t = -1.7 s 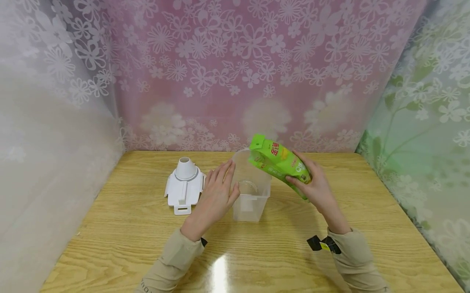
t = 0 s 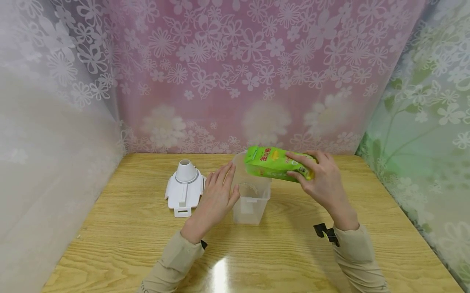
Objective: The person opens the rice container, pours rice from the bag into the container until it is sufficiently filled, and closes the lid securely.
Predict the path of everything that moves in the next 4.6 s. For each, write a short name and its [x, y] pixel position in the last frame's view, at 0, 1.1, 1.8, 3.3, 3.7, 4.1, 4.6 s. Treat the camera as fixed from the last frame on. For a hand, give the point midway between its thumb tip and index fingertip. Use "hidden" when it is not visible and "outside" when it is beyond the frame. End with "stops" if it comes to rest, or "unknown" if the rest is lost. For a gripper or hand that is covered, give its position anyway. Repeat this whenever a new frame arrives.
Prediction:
green rice bag: [280, 164] [278, 164] [277, 164] [274, 164] [273, 166] stops
right hand: [292, 165] [290, 165] [288, 165] [283, 165] [282, 168] stops

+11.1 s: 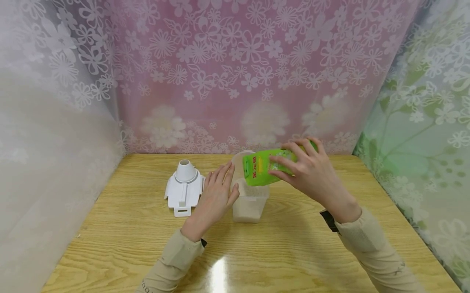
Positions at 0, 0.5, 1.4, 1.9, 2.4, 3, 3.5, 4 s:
green rice bag: [277, 164] [274, 170] [269, 169] [268, 170] [273, 169] [303, 165] [309, 178] [310, 180]
right hand: [276, 166] [283, 168] [286, 173] [286, 174] [294, 171] [317, 165] [321, 175] [319, 178]

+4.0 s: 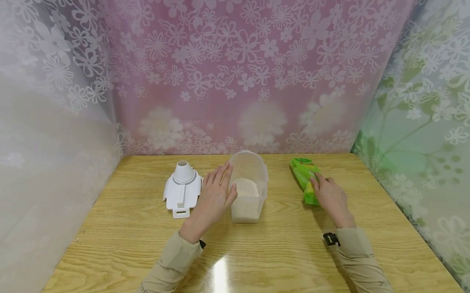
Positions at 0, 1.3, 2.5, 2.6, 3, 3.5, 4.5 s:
left hand: [239, 174] [238, 174] [237, 176] [234, 175] [200, 171] [186, 190] [185, 182]
right hand: [317, 177] [269, 175] [266, 179] stops

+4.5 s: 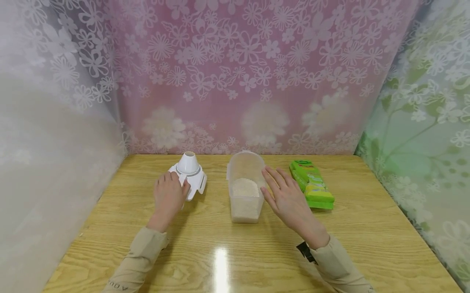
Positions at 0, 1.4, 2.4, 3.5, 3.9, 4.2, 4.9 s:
white container lid with cone cap: [187, 178] [215, 166] [243, 170] [247, 173] stops
left hand: [186, 181] [211, 170] [240, 171] [255, 179] [255, 180] [253, 180] [238, 173]

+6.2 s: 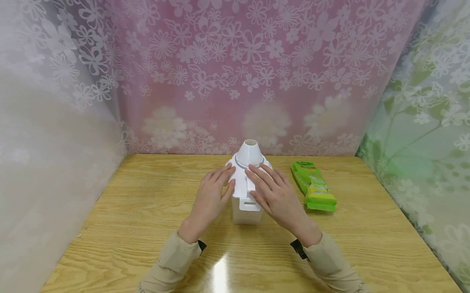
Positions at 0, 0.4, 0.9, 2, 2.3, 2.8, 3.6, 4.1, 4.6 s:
left hand: [240, 175] [235, 173] [231, 175] [235, 184] [234, 184] [233, 184] [234, 184] [235, 183] [238, 174]

